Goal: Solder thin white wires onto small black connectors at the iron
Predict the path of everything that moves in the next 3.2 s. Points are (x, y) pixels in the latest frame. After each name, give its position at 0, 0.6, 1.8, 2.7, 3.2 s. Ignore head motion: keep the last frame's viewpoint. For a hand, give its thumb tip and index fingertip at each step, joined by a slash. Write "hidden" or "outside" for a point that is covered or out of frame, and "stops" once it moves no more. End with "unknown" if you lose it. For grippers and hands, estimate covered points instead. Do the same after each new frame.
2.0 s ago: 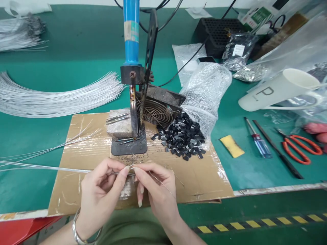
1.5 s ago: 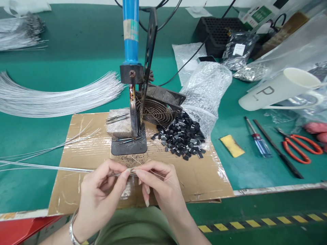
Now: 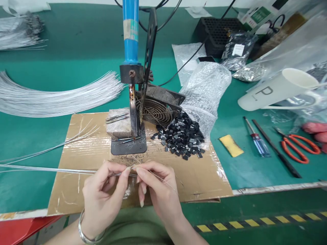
bunch of thin white wires: (59, 170) (57, 171) (35, 154) (27, 145) (53, 154)
piece of solder wire: (155, 176) (155, 179) (196, 166) hidden hidden
left hand: (125, 172)/(124, 175) (125, 171)/(125, 177) (99, 155)/(99, 157) (92, 140)/(93, 138) (100, 169)/(102, 172)
right hand: (138, 169)/(134, 173) (137, 170)/(130, 172) (208, 157)/(179, 159) (199, 158)/(176, 163) (256, 152)/(207, 155)

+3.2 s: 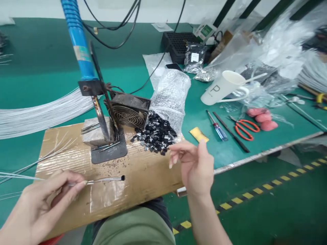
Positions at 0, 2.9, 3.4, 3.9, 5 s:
bunch of thin white wires: (26, 178) (16, 183) stops
right hand: (202, 139)/(171, 149) (193, 146)/(169, 155) (193, 146)/(169, 155) (189, 147)/(169, 156) (178, 148)/(164, 155)

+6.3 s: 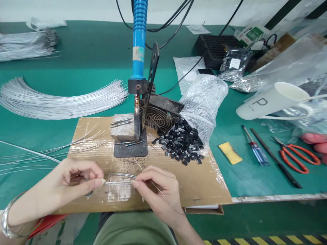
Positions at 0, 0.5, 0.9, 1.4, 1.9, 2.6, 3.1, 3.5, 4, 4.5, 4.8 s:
bunch of thin white wires: (54, 160) (70, 162) (77, 165) (76, 166) stops
piece of solder wire: (156, 186) (162, 191) (164, 181) (161, 183) (158, 179) (159, 179) (159, 180) (159, 180) (159, 178) (160, 181) (161, 180)
left hand: (104, 171)/(100, 185) (132, 179)/(130, 187) (134, 170)/(128, 183) (133, 170)/(130, 181) (133, 172)/(129, 183) (133, 172)/(129, 182) (132, 173)/(132, 180) (134, 170)/(135, 179) (132, 172)/(134, 179) (133, 171)/(136, 178) (131, 169)/(132, 177)
right hand: (132, 182)/(135, 190) (138, 182)/(138, 188) (146, 167)/(140, 174) (139, 173)/(136, 173) (140, 173)/(136, 177) (141, 174)/(136, 177) (142, 173)/(137, 175) (142, 172)/(137, 174) (143, 171)/(138, 178) (143, 171)/(138, 178) (146, 168)/(136, 171)

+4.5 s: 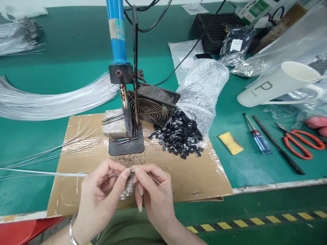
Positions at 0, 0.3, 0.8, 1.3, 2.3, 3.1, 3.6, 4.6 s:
bunch of thin white wires: (59, 174) (58, 174) (58, 174) (58, 174) (58, 174) (65, 171) stops
piece of solder wire: (155, 180) (157, 178) (155, 179) (155, 177) (155, 179) (175, 172) (185, 168) (182, 170)
left hand: (127, 171)/(130, 178) (124, 169)/(125, 178) (124, 170)/(125, 178) (124, 172)/(123, 179) (125, 171)/(124, 176) (125, 170)/(121, 180) (124, 171)/(122, 176) (123, 170)/(123, 175)
right hand: (137, 170)/(133, 178) (140, 167)/(130, 170) (134, 171)/(129, 175) (134, 172)/(131, 175) (136, 171)/(131, 175) (178, 151)/(163, 152) (154, 140)/(154, 140) (155, 144)/(154, 146)

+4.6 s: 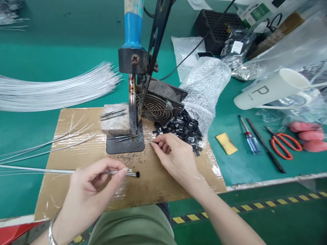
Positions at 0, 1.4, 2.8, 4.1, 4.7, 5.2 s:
bunch of thin white wires: (57, 171) (64, 168) (65, 163) (71, 159) stops
piece of solder wire: (183, 170) (160, 176) (164, 177) hidden (170, 167) (170, 165)
small black connector: (153, 142) (132, 166) (136, 158) (135, 154) stops
left hand: (123, 170)/(122, 175) (128, 168)/(129, 172) (130, 160)/(129, 166) (132, 155)/(128, 161) stops
right hand: (156, 143)/(155, 145) (134, 164)/(131, 165) (152, 161)/(151, 167) unknown

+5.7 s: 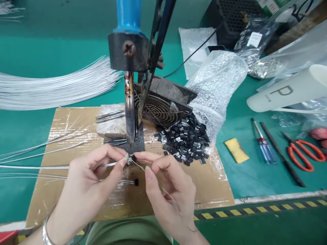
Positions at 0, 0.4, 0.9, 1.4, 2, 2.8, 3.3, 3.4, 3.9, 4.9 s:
bunch of thin white wires: (57, 167) (57, 163) (53, 160) (52, 158) (51, 158) (51, 158) (51, 158) (52, 159) (50, 158) (49, 159)
piece of solder wire: (161, 187) (161, 183) (162, 178) (164, 178) (164, 178) (164, 178) (163, 179) (162, 179) (160, 180) (157, 181)
small black connector: (133, 158) (133, 153) (132, 149) stops
left hand: (130, 160)/(128, 166) (129, 156)/(128, 162) (128, 150)/(126, 155) (125, 147)/(126, 154) (126, 148)/(126, 155) (127, 146)/(126, 153) (127, 147)/(126, 153) stops
right hand: (145, 172)/(149, 179) (144, 167)/(148, 176) (142, 162)/(146, 170) (143, 161)/(148, 170) (143, 160)/(149, 168) (142, 159)/(149, 168) (144, 160)/(148, 169) (143, 159)/(147, 168) stops

